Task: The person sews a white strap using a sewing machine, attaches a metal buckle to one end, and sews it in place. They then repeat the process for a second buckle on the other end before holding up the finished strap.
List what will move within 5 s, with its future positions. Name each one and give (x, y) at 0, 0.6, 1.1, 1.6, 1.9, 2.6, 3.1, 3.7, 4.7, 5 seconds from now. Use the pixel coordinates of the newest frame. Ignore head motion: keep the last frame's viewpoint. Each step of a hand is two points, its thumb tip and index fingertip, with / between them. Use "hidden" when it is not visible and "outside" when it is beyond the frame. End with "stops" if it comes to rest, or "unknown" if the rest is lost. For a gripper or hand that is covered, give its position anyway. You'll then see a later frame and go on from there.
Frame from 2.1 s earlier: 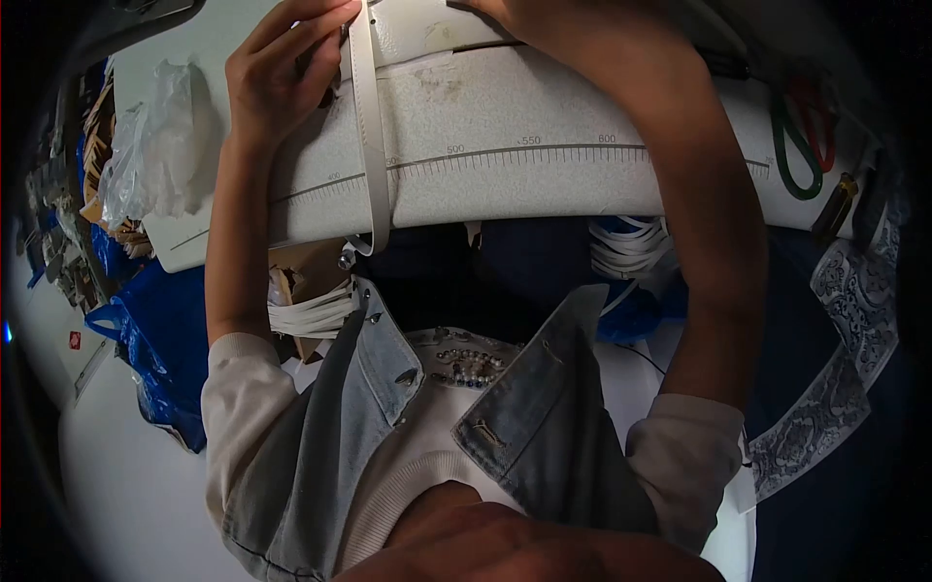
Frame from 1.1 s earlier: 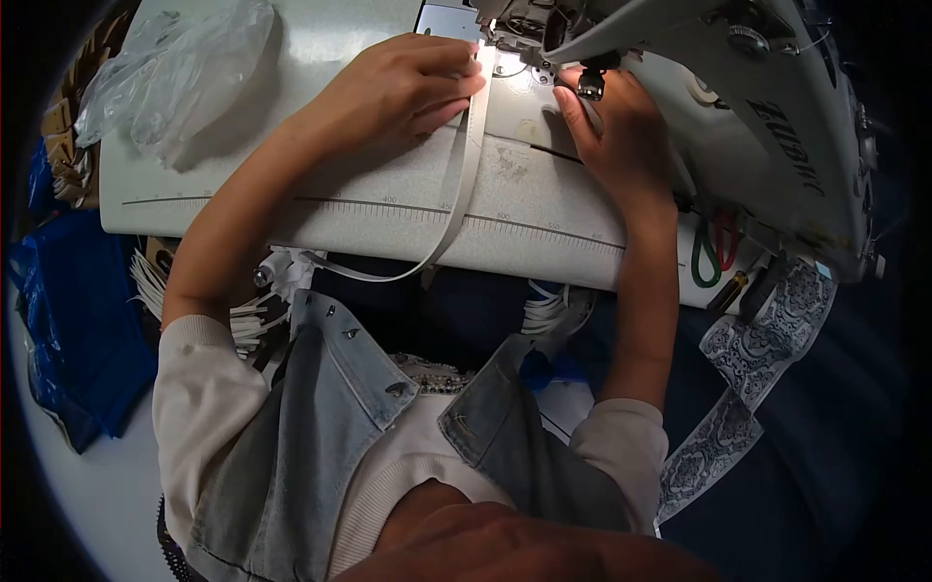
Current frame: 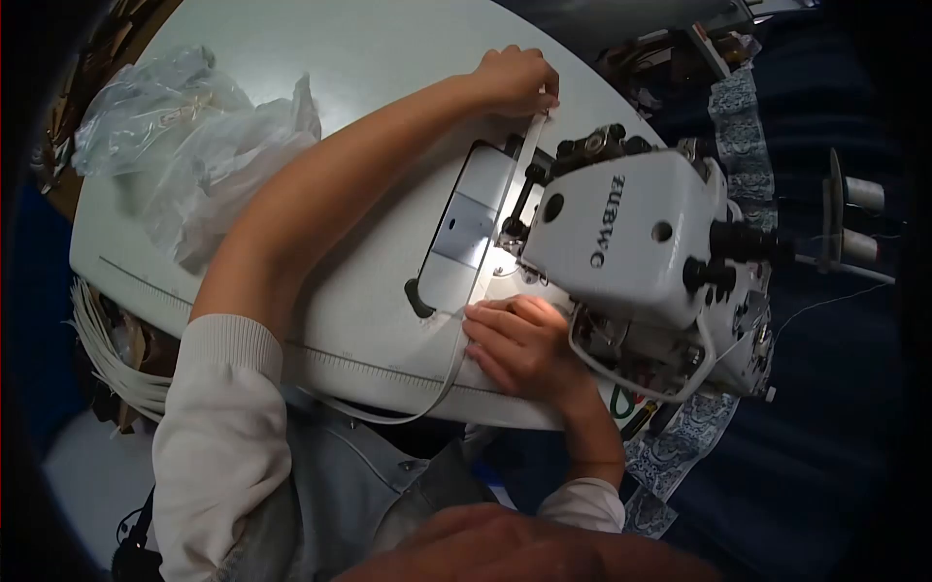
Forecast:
white strap: (482, 276) (493, 236) (488, 250) (471, 310) (458, 335) (446, 355) (451, 344) (465, 311) (474, 287) (474, 277)
left hand: (546, 96)/(538, 86) (580, 95)/(565, 98) (575, 106)/(563, 105) (474, 168)/(472, 159) (456, 214)/(461, 204) (464, 292)/(472, 280) (453, 306)/(469, 301) (468, 282)/(473, 273) (462, 291)/(481, 283) (460, 274)/(475, 264)
right hand: (475, 349)/(472, 327) (476, 353)/(468, 331) (474, 345)/(462, 325) (447, 393)/(442, 369) (453, 365)/(447, 350) (453, 363)/(449, 348) (455, 363)/(451, 350) (461, 360)/(454, 349) (482, 347)/(469, 328) (480, 341)/(469, 319)

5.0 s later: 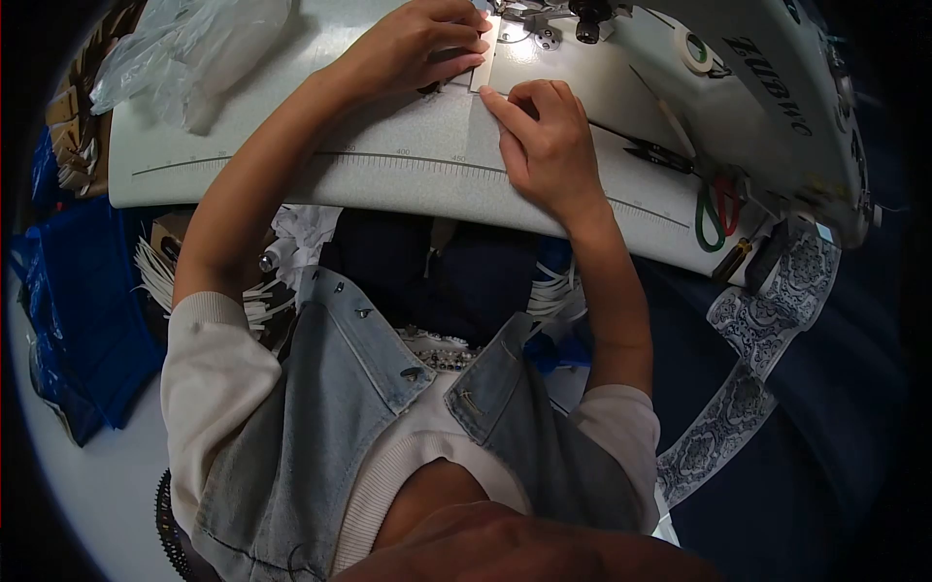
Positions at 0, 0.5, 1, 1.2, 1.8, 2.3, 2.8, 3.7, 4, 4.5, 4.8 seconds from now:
metal buckle: hidden hidden hidden hidden hidden hidden hidden hidden (241, 54) (480, 84) (519, 69)
left hand: (470, 57)/(482, 43) (471, 52)/(480, 40) (471, 54)/(476, 41) (473, 52)/(478, 39) (162, 18)/(169, 7) (220, 78)/(230, 57) (221, 86)/(215, 58) (226, 79)/(223, 68) (226, 61)/(254, 41) (445, 61)/(449, 62) (478, 78)/(487, 43)
right hand: (509, 125)/(485, 94) (510, 128)/(486, 91) (508, 122)/(484, 88) (507, 121)/(485, 87) (530, 110)/(511, 86) (518, 112)/(504, 96) (519, 113)/(504, 97) (521, 114)/(507, 98) (516, 103)/(501, 83) (490, 85)/(493, 91) (529, 73)/(532, 80)

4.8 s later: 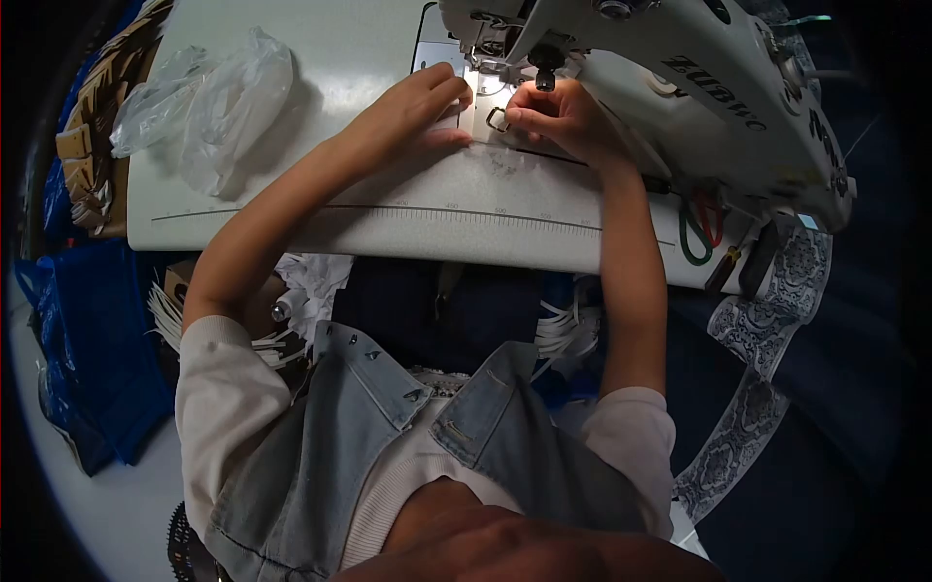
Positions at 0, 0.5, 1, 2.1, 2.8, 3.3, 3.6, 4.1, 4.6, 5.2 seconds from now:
white strap: (469, 105) (483, 119) (484, 128) (474, 103) (476, 79) stops
metal buckle: (498, 119) (489, 119) (489, 125) (476, 78) (474, 91) (473, 105) stops
left hand: (463, 131)/(467, 99) (466, 138)/(478, 121) (453, 137)/(479, 117) (470, 83)/(474, 78) (466, 94)/(474, 79) (458, 104)/(469, 90) (456, 105)/(469, 92) (468, 101)/(472, 90) (465, 99)/(478, 87) (461, 106)/(470, 94)
right hand: (506, 122)/(510, 128) (499, 119)/(504, 119) (501, 121)/(504, 122) (477, 91)/(488, 83) (487, 90)/(490, 88) (490, 112)/(481, 98) (492, 111)/(482, 95) (491, 111)/(481, 94) (489, 107)/(482, 90) (502, 110)/(493, 89)

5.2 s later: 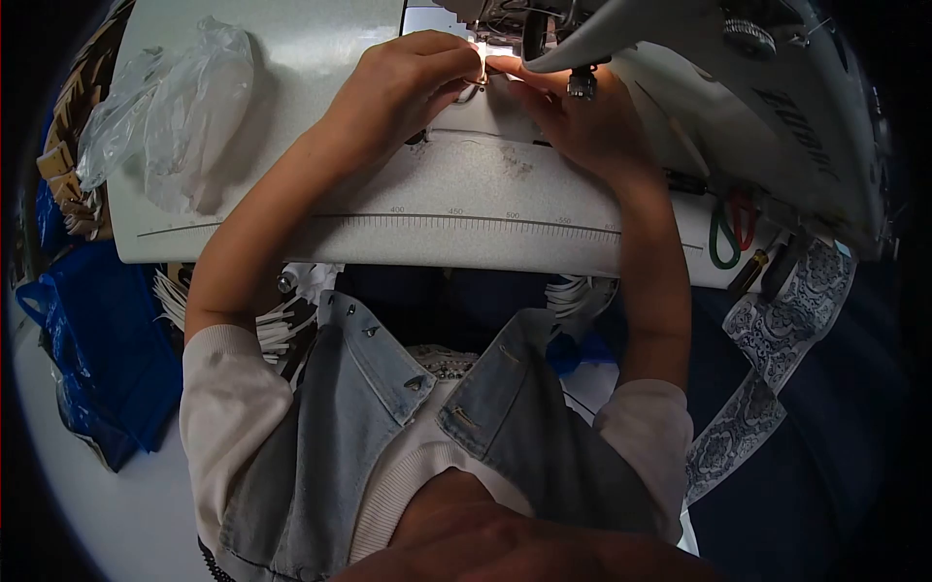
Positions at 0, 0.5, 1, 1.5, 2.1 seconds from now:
left hand: (460, 84)/(471, 71) (434, 82)/(463, 68) (454, 80)/(475, 62) (456, 84)/(447, 61) (456, 74)/(451, 54)
right hand: (513, 88)/(501, 62) (491, 121)/(472, 97) (507, 132)/(484, 96) (506, 139)/(478, 93) (509, 131)/(479, 85)

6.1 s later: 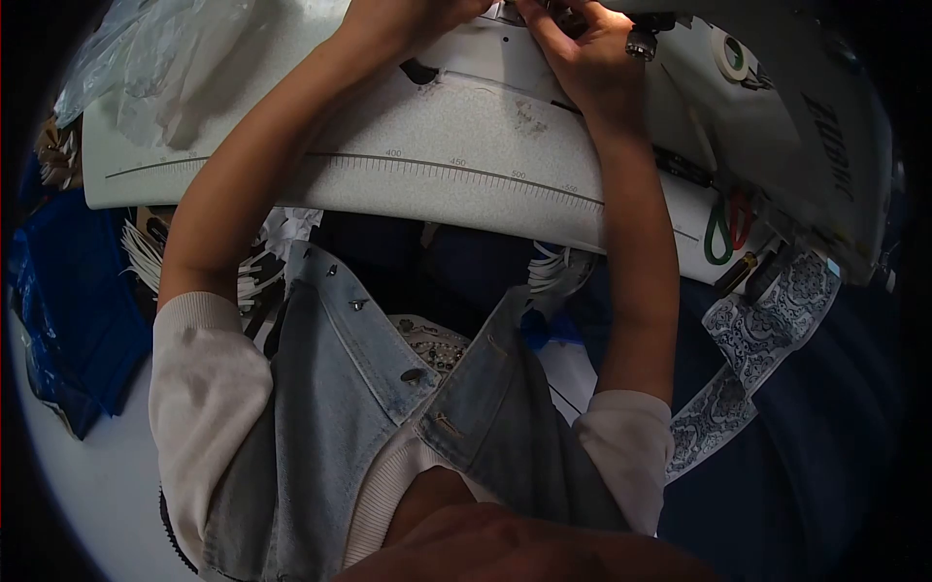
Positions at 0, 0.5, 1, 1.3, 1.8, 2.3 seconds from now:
black thread snips: hidden hidden (557, 6) (560, 15) (656, 33) (603, 14)
left hand: (443, 18)/(445, 6) (451, 13)/outside outside (449, 2)/outside (459, 14)/outside (480, 10)/outside

